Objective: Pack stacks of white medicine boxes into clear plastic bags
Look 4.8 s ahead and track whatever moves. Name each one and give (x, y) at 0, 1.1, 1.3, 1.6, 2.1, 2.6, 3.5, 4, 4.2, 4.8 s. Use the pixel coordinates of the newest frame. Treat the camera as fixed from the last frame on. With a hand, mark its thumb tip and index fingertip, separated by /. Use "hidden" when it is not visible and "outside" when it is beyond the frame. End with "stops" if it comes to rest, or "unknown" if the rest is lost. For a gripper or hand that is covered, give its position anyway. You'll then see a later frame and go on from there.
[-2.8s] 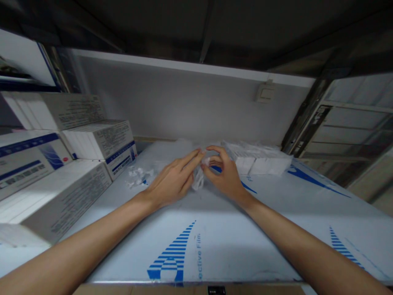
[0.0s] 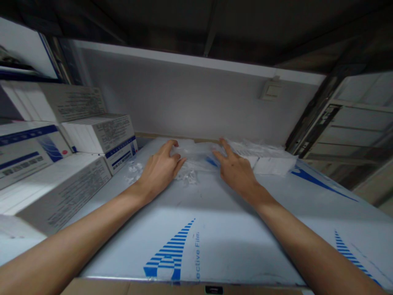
clear plastic bag: (198, 157) (198, 162) (202, 164) (213, 193) (220, 204) (222, 207) (131, 199) stops
stack of white medicine boxes: (58, 102) (58, 102) (58, 102) (58, 102) (58, 102) (58, 102) (51, 97) (56, 99) (98, 104) (215, 161)
left hand: (185, 159)/(179, 162) (183, 161)/(182, 157) (182, 166)/(184, 157) (185, 205)/(191, 181) (195, 204)/(195, 189) (200, 218)/(201, 200) (15, 89)/(9, 74) (40, 96)/(45, 69) (47, 108)/(60, 73) (163, 167)/(193, 132)
right hand: (227, 164)/(213, 149) (215, 168)/(210, 159) (223, 173)/(217, 161) (240, 210)/(225, 185) (237, 218)/(225, 191) (237, 221)/(240, 210) (80, 130)/(79, 136) (98, 119)/(101, 125) (132, 117)/(154, 83) (247, 172)/(244, 136)

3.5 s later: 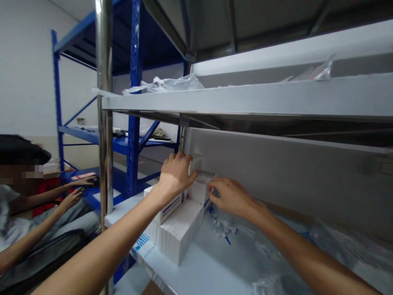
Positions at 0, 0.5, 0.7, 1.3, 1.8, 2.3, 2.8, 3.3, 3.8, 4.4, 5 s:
clear plastic bag: (286, 280) (286, 280) (286, 280) (286, 280) (286, 280) outside outside outside outside outside outside
stack of white medicine boxes: (192, 166) (192, 166) (225, 181) (347, 271) outside outside outside outside outside outside outside
left hand: (196, 171)/(192, 162) (196, 170)/(198, 156) (218, 190)/(223, 171) (285, 253)/(334, 246) outside/(339, 252) (293, 281)/(297, 260) (294, 241)/(278, 226) (328, 237)/(308, 227) (292, 265)/(297, 256) (277, 264)/(283, 269) (295, 289)/(288, 289)
right hand: (211, 193)/(207, 195) (220, 188)/(219, 190) (244, 193)/(255, 167) outside/(384, 255) outside outside (376, 261)/(378, 258) (358, 285)/(345, 275) outside/(323, 267) outside/(343, 293) outside

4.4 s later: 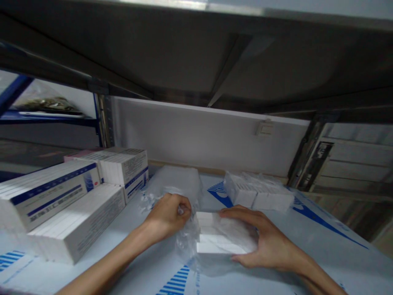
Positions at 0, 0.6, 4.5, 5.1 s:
clear plastic bag: (209, 244) (211, 243) (233, 235) (240, 236)
stack of white medicine boxes: (224, 238) (227, 231) (232, 245) (232, 245)
left hand: (184, 216)/(190, 217) (192, 229)/(188, 231) (220, 181)/(215, 187) (245, 199)/(241, 202)
right hand: (235, 261)/(219, 218) (237, 251)/(236, 221) (272, 251)/(260, 208) (234, 191)/(230, 179)

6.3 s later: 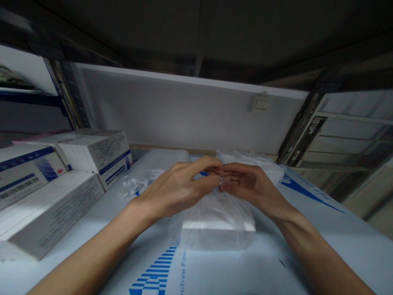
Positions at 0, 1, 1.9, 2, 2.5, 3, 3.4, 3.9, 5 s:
clear plastic bag: (213, 217) (216, 223) (291, 156) (285, 148) (268, 149) (273, 154) stops
stack of white medicine boxes: (218, 225) (221, 222) (298, 163) (292, 152) (276, 154) (279, 159) stops
clear plastic bag: hidden hidden hidden hidden hidden hidden (175, 171) (175, 171) (185, 187)
left hand: (215, 183)/(220, 181) (201, 232)/(184, 231) (238, 176)/(240, 171) (245, 178)/(248, 167) (251, 181)/(254, 167) (201, 169)/(204, 167) (161, 173)/(168, 173) (160, 170)/(166, 170) (181, 180)/(185, 167)
right hand: (218, 186)/(214, 171) (226, 188)/(224, 193) (293, 154)/(300, 141) (283, 147)/(291, 136) (263, 148)/(268, 138) (244, 140)/(246, 133) (194, 176)/(190, 173) (193, 183)/(189, 179) (187, 200)/(186, 200)

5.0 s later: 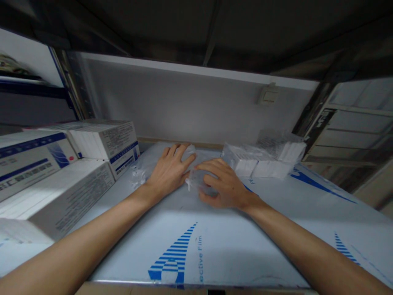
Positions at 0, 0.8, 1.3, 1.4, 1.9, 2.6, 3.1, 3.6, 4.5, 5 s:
clear plastic bag: (195, 176) (200, 166) (200, 160) (201, 158) (200, 156) (201, 154) (198, 161) (202, 166) (208, 198) (212, 195)
left hand: (191, 169)/(195, 157) (186, 167)/(195, 151) (183, 164)/(188, 163) (183, 164)/(187, 162) (179, 165)/(185, 166) (179, 166)/(185, 162) (171, 164)/(187, 155) (175, 163)/(186, 157) (187, 210)/(197, 188) (195, 209)/(195, 187)
right hand: (200, 187)/(199, 187) (213, 165)/(212, 168) (222, 168)/(214, 167) (221, 166)/(217, 165) (220, 167)/(219, 169) (227, 167)/(218, 165) (221, 171)/(206, 168) (227, 169)/(214, 159) (245, 204)/(228, 188) (227, 196)/(220, 182)

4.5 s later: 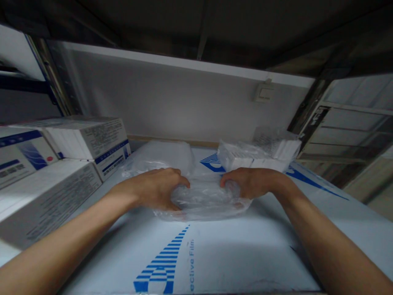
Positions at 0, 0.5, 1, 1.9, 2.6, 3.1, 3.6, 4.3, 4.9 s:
clear plastic bag: (201, 198) (206, 195) (207, 203) (207, 203) (207, 203) (209, 209) (216, 185) (213, 175) (213, 180)
stack of white medicine boxes with blue stripe: (22, 157) (22, 157) (22, 157) (105, 175) (220, 176) (208, 193) (207, 194) (213, 190) (208, 196)
left hand: (179, 211)/(190, 188) (187, 211)/(188, 187) (141, 179)/(149, 177) outside (193, 198)/(198, 137) (181, 207)/(188, 165) (169, 175)/(168, 180) (187, 138)/(187, 133) (203, 148)/(204, 130)
right hand: (239, 203)/(222, 187) (221, 196)/(214, 181) (160, 165)/(160, 169) (117, 179)/(126, 109) (251, 204)/(237, 154) (242, 200)/(230, 163) (243, 145)/(245, 139) (245, 129)/(249, 123) (240, 129)/(244, 123)

